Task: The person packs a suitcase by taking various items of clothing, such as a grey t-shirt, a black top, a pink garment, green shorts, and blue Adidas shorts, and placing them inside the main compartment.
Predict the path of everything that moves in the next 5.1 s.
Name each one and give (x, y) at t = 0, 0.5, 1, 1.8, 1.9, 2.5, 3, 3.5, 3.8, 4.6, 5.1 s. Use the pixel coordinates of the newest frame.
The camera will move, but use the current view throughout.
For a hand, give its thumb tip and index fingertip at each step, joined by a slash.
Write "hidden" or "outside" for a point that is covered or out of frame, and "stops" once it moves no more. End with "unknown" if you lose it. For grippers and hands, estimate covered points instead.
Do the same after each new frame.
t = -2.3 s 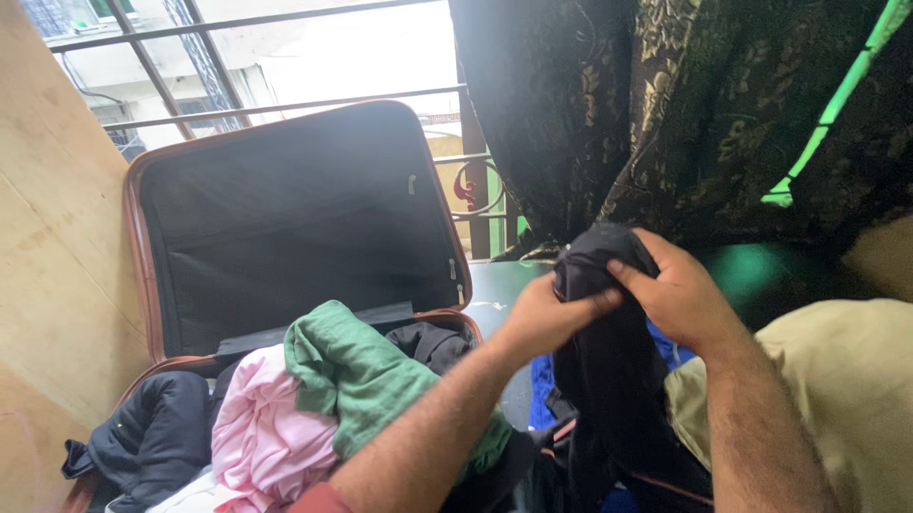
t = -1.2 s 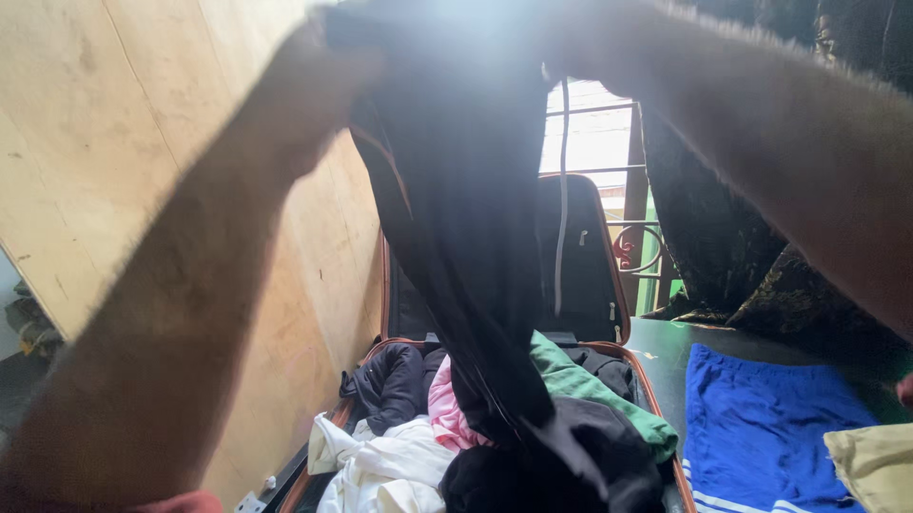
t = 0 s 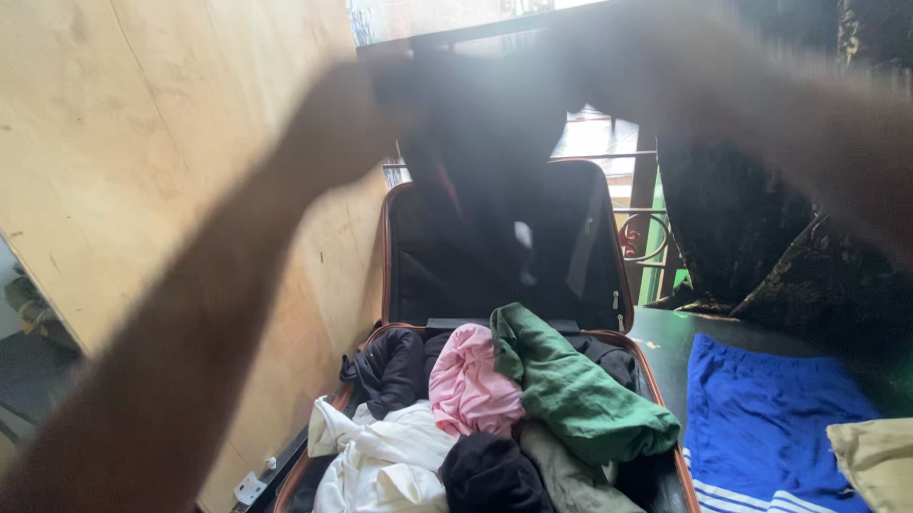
black track pants with orange stripe: (478, 143) (532, 359) (522, 354) (524, 354) (524, 354) (527, 358) (526, 359) (524, 357) (527, 357) stops
left hand: (429, 192)/(430, 176) (515, 402)/(521, 393) (482, 383)/(490, 344) (505, 381)/(499, 368) (509, 385)/(501, 372) (509, 389)/(500, 390) (509, 391)/(500, 389) (515, 386)/(506, 376) (507, 371)/(491, 365) (507, 385)/(496, 371) (522, 405)/(515, 356)
right hand: (570, 135)/(548, 109) (580, 415)/(554, 388) (575, 390)/(571, 366) (575, 391)/(575, 387) (574, 384)/(573, 387) (583, 384)/(582, 377) (575, 410)/(577, 401) (561, 414)/(558, 400) (578, 452)/(563, 409) (565, 427)/(562, 383) (585, 406)/(569, 372)

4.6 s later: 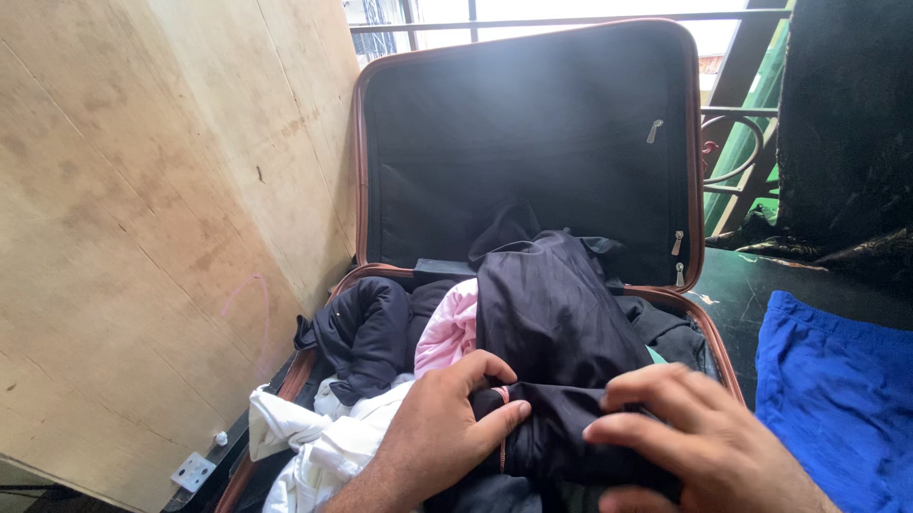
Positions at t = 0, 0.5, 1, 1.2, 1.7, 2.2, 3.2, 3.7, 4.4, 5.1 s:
black track pants with orange stripe: (559, 368) (567, 371) (561, 374) (568, 372) (567, 375) (577, 393) (581, 407) (583, 431) (563, 413) outside
left hand: (523, 410)/(506, 379) (549, 473)/(542, 388) (534, 421)/(518, 400) (551, 445)/(508, 343) (541, 437)/(513, 399) (552, 478)/(540, 380) (539, 425)/(522, 400) (547, 470)/(533, 388) (541, 471)/(521, 384) outside/(621, 502)
right hand: (607, 478)/(609, 415) (637, 442)/(616, 386) (615, 475)/(595, 382) (646, 441)/(625, 381) (619, 470)/(626, 367) (636, 410)/(616, 393) (612, 454)/(628, 353) (630, 415)/(625, 400) (614, 455)/(597, 387) outside

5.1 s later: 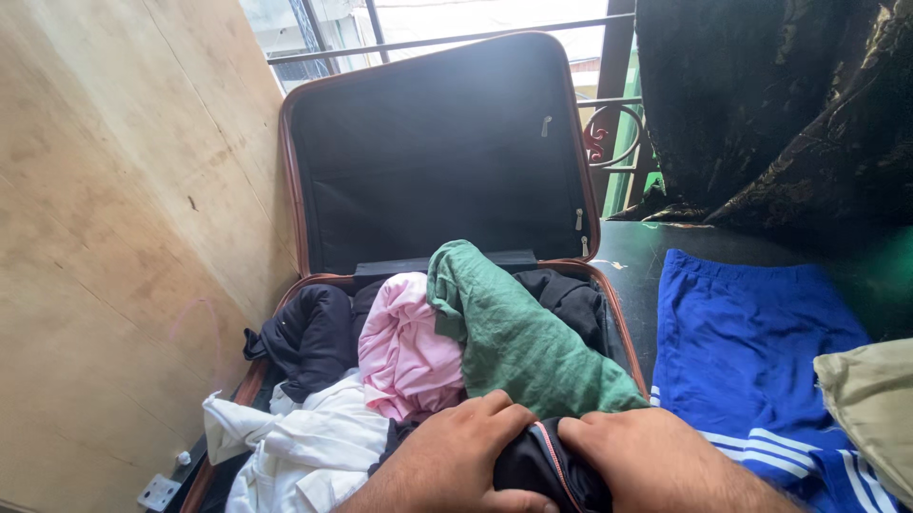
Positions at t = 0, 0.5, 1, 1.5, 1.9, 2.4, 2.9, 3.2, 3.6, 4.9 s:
black track pants with orange stripe: (549, 467) (566, 462) (625, 426) stops
blue Adidas shorts: (749, 363) (749, 363) (749, 363) (728, 378) (731, 384) (733, 375) (737, 276) (588, 48) outside (466, 342)
left hand: outside/(526, 425) (572, 490)/(543, 414) (770, 312)/(713, 261) (772, 242)/(701, 247) (735, 260)/(686, 267) (735, 282)/(724, 287) (736, 154)/(727, 126) outside outside (388, 404)/(368, 356)
right hand: (575, 499)/(576, 451) outside/(604, 448) (741, 320)/(717, 266) (784, 266)/(830, 249) (785, 266)/(842, 263) (786, 256)/(770, 241) (824, 128)/(811, 96) outside outside (554, 376)/(548, 329)

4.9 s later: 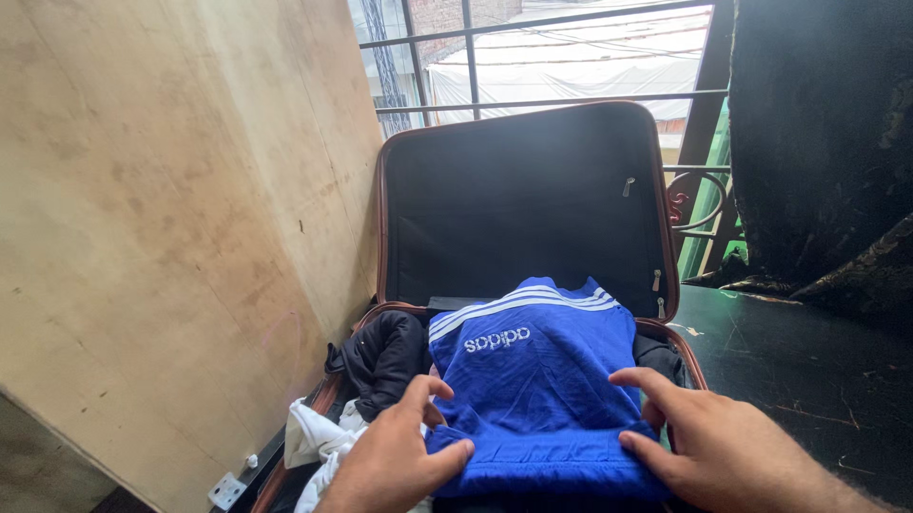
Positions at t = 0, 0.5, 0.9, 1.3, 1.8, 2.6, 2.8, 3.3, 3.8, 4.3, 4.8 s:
blue Adidas shorts: (535, 392) (538, 382) (543, 408) (546, 406) (558, 424) (550, 450) (543, 435) (544, 436) (543, 433) (551, 450) (515, 403)
left hand: (469, 448)/(450, 395) (474, 497)/(469, 453) (468, 455)/(462, 432) (479, 471)/(458, 447) (474, 456)/(467, 418) (458, 437)/(455, 425) (461, 447)/(443, 422) (456, 440)/(458, 428) (463, 451)/(460, 424) (467, 465)/(454, 416) (433, 432)/(424, 406)
right hand: (639, 447)/(632, 395) (629, 491)/(604, 453) (642, 451)/(623, 422) (630, 492)/(622, 468) (644, 453)/(624, 417) (631, 454)/(613, 421) (618, 438)/(622, 403) (636, 450)/(614, 423) (614, 445)/(601, 393) (630, 483)/(612, 408) (599, 422)/(552, 356)

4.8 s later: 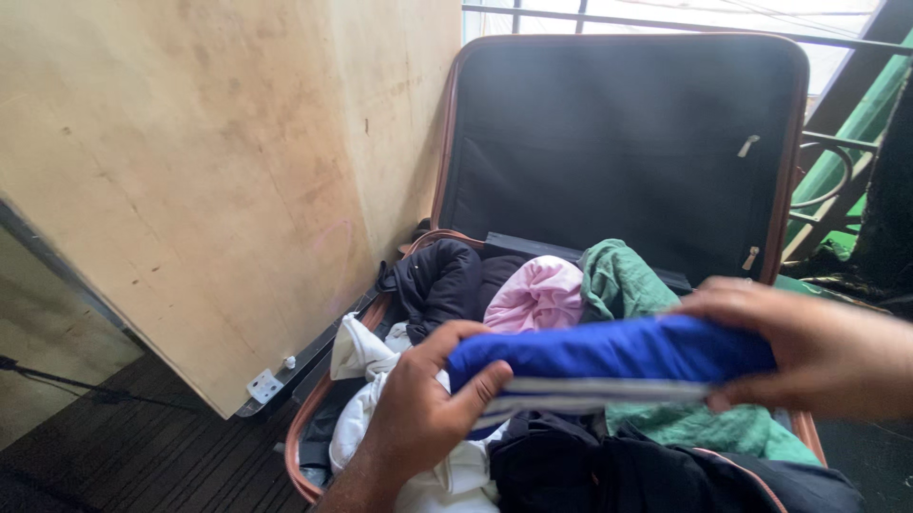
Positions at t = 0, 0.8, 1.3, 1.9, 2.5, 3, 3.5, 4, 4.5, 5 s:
blue Adidas shorts: (606, 363) (476, 324) (483, 322) (503, 308) (510, 308) (538, 285) (526, 299) (793, 309) (730, 323) (708, 329)
left hand: (512, 377)/(497, 346) (453, 348)/(421, 338) (453, 345)/(418, 345) (450, 343)/(419, 328) (470, 351)/(434, 324) (553, 310)/(509, 252) (534, 305)/(503, 242) (794, 305)/(763, 262) (672, 300)/(689, 281) (698, 299)/(702, 282)
right hand: (700, 403)/(645, 319) (512, 273)/(489, 240) (525, 303)/(510, 258) (570, 360)/(541, 315) (606, 421)/(580, 363) (647, 415)/(623, 349) (646, 416)/(619, 387) (791, 314)/(756, 277) (728, 329)/(717, 300) (725, 321)/(713, 297)

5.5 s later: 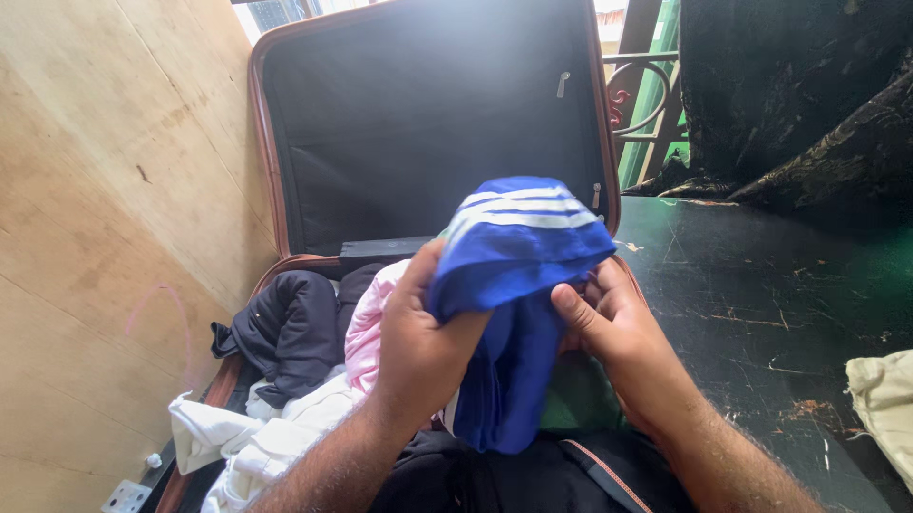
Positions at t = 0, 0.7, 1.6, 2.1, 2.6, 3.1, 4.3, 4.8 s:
blue Adidas shorts: (511, 299) (504, 307) (513, 368) (471, 354) (439, 89) (531, 346) (530, 359) (492, 348)
left hand: (493, 297)/(483, 243) (395, 239)/(392, 220) (484, 299)/(473, 273) (395, 253)/(387, 224) unknown
right hand: (560, 290)/(557, 253) (640, 274)/(607, 243) (555, 325)/(556, 263) (558, 366)/(544, 295) unknown

